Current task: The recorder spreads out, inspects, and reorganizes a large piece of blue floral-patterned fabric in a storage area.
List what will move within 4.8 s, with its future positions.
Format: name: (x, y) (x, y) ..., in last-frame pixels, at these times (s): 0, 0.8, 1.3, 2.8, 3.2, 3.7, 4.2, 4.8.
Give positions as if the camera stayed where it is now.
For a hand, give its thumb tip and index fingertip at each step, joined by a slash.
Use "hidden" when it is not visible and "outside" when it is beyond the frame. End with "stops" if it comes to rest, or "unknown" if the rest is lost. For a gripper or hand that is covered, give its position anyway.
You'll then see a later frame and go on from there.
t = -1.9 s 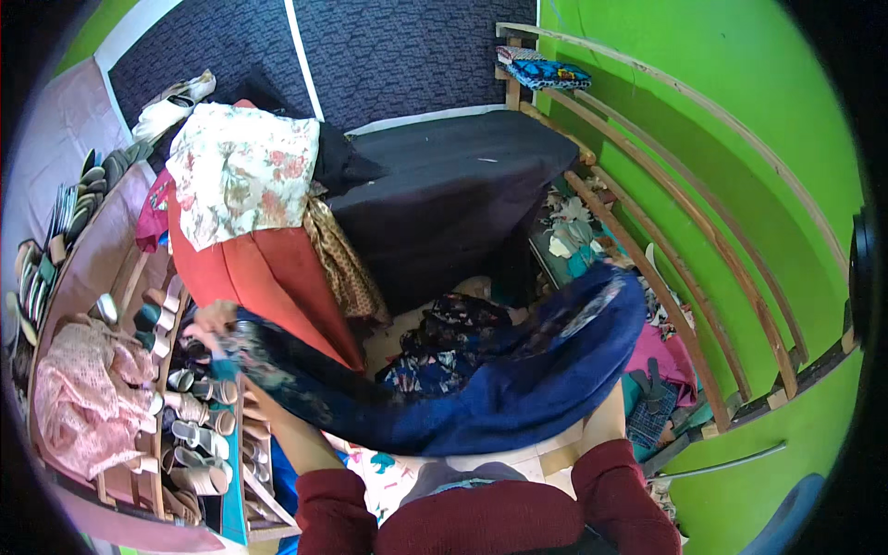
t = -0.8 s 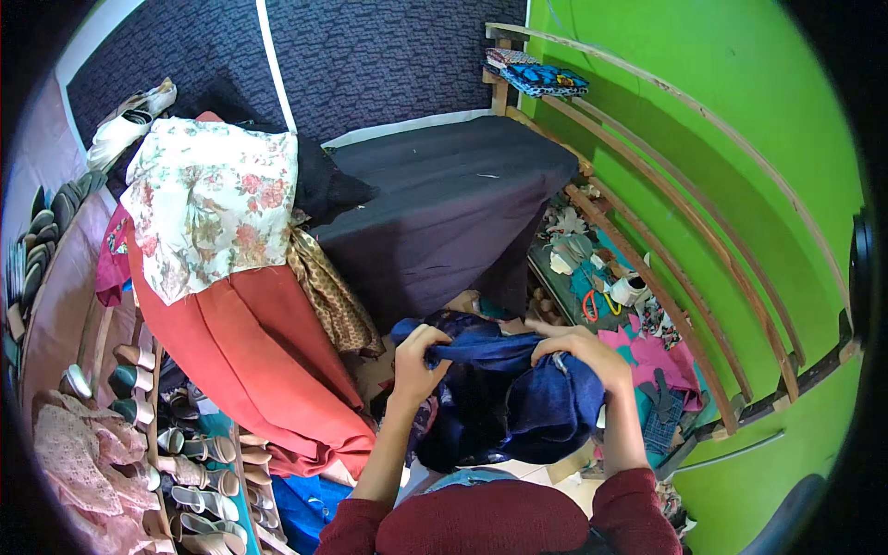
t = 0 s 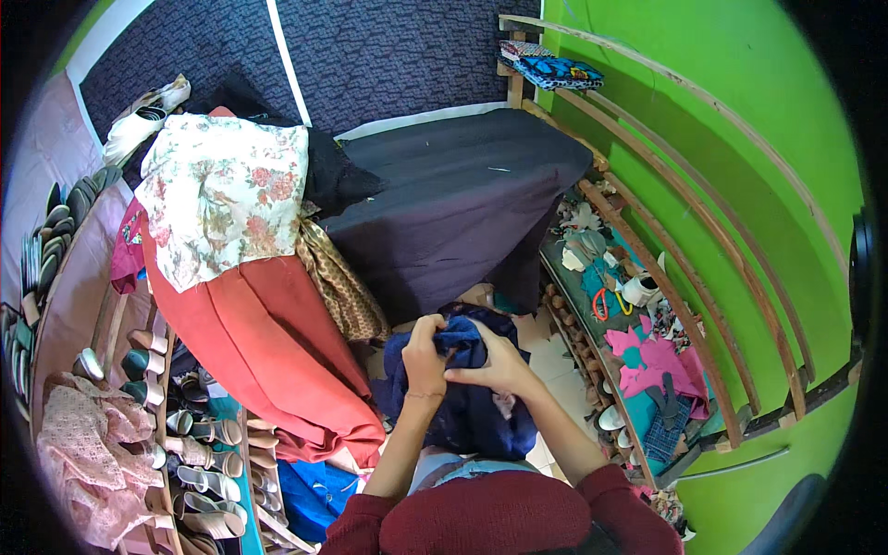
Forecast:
blue floral fabric: (465, 395) (493, 368) (494, 364) (502, 367) (501, 367) (510, 373) (505, 368) (491, 377)
left hand: (444, 341)/(436, 324) (484, 391)/(475, 372) (440, 341)/(444, 333) (433, 353)/(436, 330) (420, 345)/(428, 330) (443, 390)/(457, 377) (453, 434)/(474, 426) (446, 385)/(464, 367)
right hand: (457, 371)/(470, 320) (562, 331)/(545, 315) (579, 322)/(563, 301) (567, 311)/(555, 301) (580, 301)/(571, 296) (587, 300)/(584, 303) (566, 298)/(566, 292) (542, 373)/(553, 352)

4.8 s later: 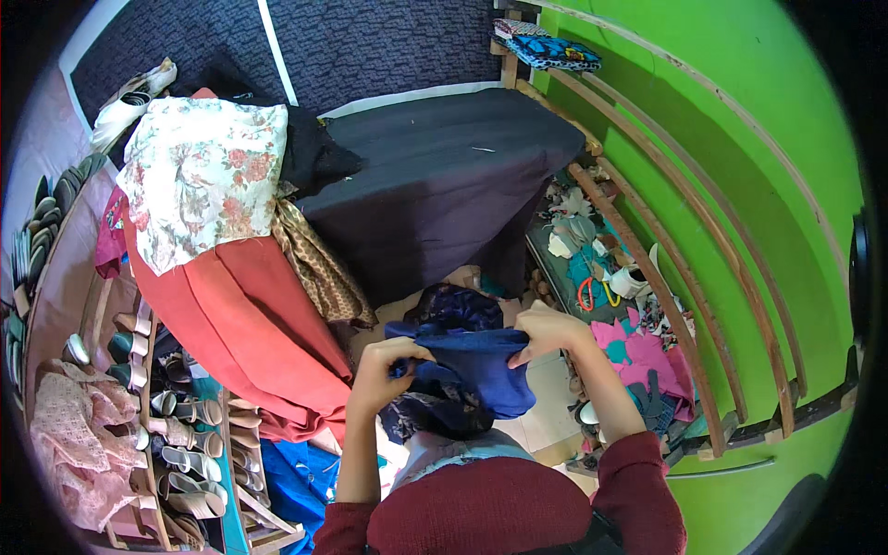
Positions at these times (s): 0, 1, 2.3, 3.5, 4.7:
blue floral fabric: (458, 368) (453, 344) (476, 367) (403, 318) (425, 291)
left hand: (408, 375)/(428, 358) (334, 344)/(332, 334) (413, 353)/(421, 339) (250, 208)/(245, 206) (284, 247)/(284, 244)
right hand: (514, 367)/(528, 344) (557, 277)/(578, 280) (560, 310)/(555, 300) (587, 322)/(585, 309) (554, 267)/(597, 208)

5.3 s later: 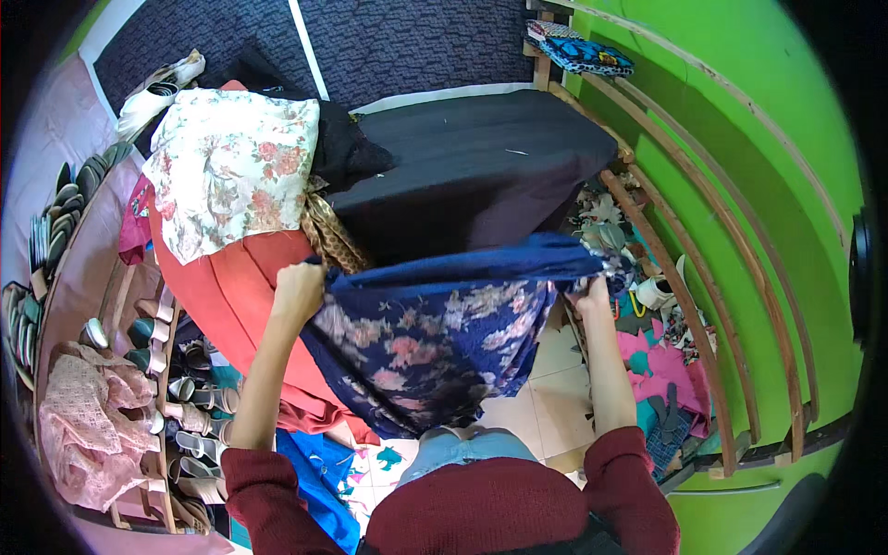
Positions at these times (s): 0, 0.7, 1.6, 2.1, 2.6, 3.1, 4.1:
blue floral fabric: (437, 322) (465, 294) (423, 340) (422, 314) (444, 179) (469, 116) (457, 146)
left hand: (315, 291)/(313, 279) (311, 263)/(314, 251) (337, 261)/(357, 247) (381, 241)/(391, 233) (445, 264)/(436, 256) (403, 131)/(418, 124) (400, 142)/(406, 148)
right hand: (583, 258)/(570, 252) (651, 244)/(641, 235) (473, 345)/(470, 354) (422, 304)/(433, 282) (452, 123)/(462, 102) (483, 53)/(490, 37) (517, 146)/(522, 131)

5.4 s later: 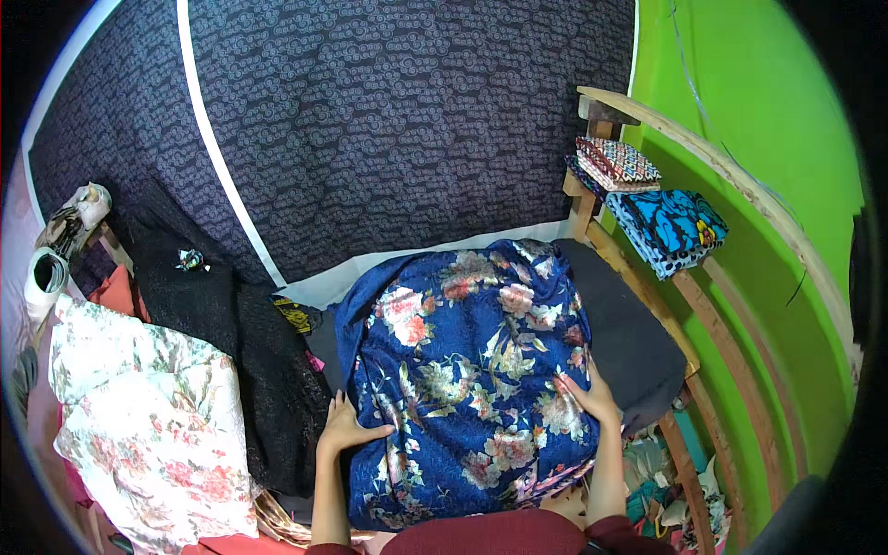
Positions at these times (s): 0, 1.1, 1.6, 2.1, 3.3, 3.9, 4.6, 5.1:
blue floral fabric: (469, 377) (463, 334) (467, 361) (468, 368) (458, 421) (443, 465) (453, 445) (442, 495)
left hand: (388, 435)/(357, 392) (321, 243)/(326, 236) (360, 310)/(333, 299) (365, 475)/(332, 468) (405, 507)/(377, 488) (298, 510)/(297, 499) (348, 537)/(346, 529) outside/(298, 547)
right hand: (566, 378)/(590, 351) (597, 157)/(609, 154) (526, 261)/(554, 238) (498, 408)/(496, 368) (548, 390)/(535, 385) (558, 433)/(558, 406) (531, 505)/(532, 487) outside/(469, 543)

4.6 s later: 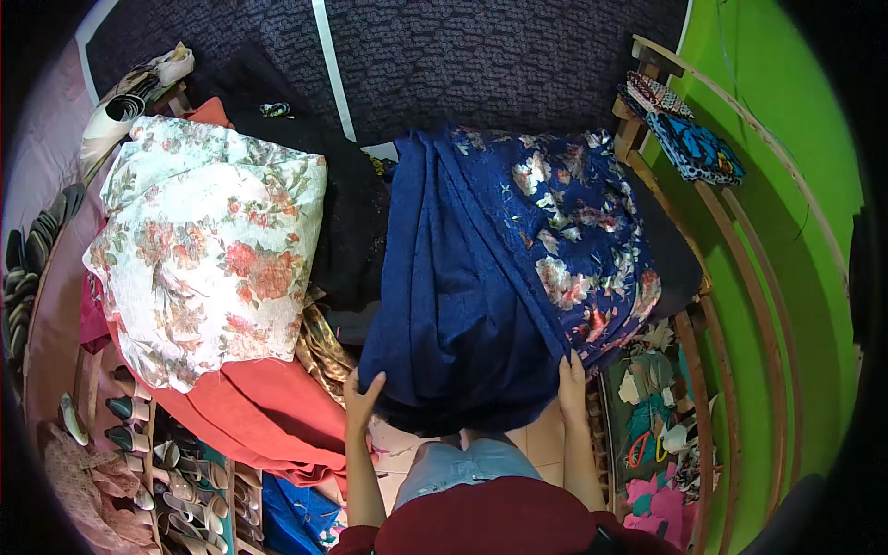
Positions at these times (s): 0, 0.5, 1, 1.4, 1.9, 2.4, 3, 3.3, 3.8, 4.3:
blue floral fabric: (502, 277) (492, 311) (490, 352) (514, 337) (493, 320) (475, 325) (496, 348) (504, 344) (513, 317) (519, 315)
left hand: (380, 375)/(378, 369) (329, 391)/(328, 379) (334, 398)/(335, 376) (383, 446)/(388, 390) (353, 401)/(372, 396) (334, 364)/(352, 344) (452, 348)/(427, 280) (447, 316)/(420, 249) (402, 206)/(367, 183) (440, 266)/(414, 239)
right hand: (563, 356)/(563, 341) (509, 397)/(504, 381) (512, 435)/(514, 390) (386, 474)/(386, 428) (383, 463)/(411, 417) (444, 444)/(447, 417) (534, 447)/(563, 441) (585, 455)/(616, 445) (578, 483)/(587, 474) (597, 468)/(584, 449)

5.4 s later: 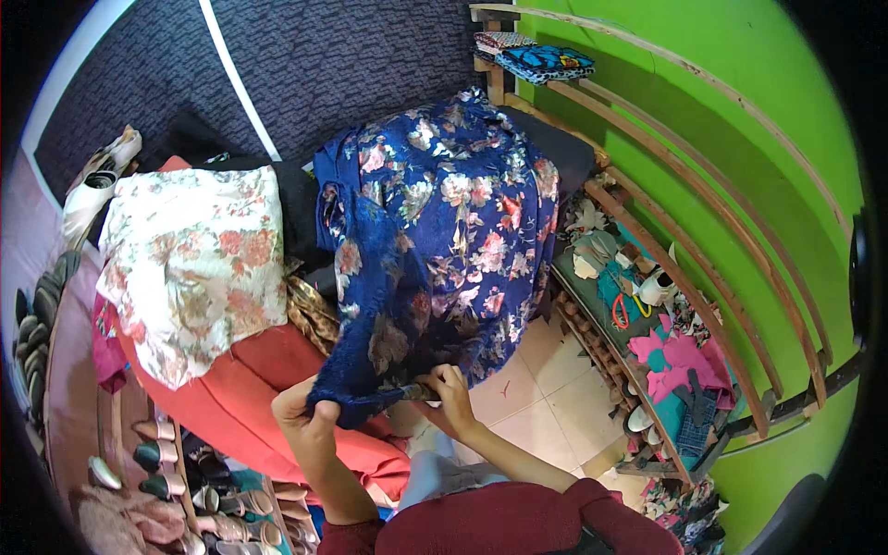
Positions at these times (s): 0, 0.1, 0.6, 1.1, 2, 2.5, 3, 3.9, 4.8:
blue floral fabric: (433, 243) (429, 259) (454, 301) (451, 296) (436, 294) (438, 286) (437, 298) (440, 314) (471, 328)
left hand: (325, 402)/(330, 398) (299, 433)/(306, 411) (175, 471)/(180, 433) (135, 389)/(155, 396) (258, 324)/(275, 341) (405, 377)/(401, 315) (428, 423)/(424, 402) (235, 334)/(234, 316) (330, 466)/(291, 428)
right hand: (418, 397)/(421, 380) (433, 398)/(431, 383) (505, 385)/(495, 371) (558, 338)/(555, 327) (556, 313)/(563, 293) (438, 371)/(440, 369) (473, 380)/(473, 373) (494, 407)/(497, 399) (531, 408)/(524, 391)

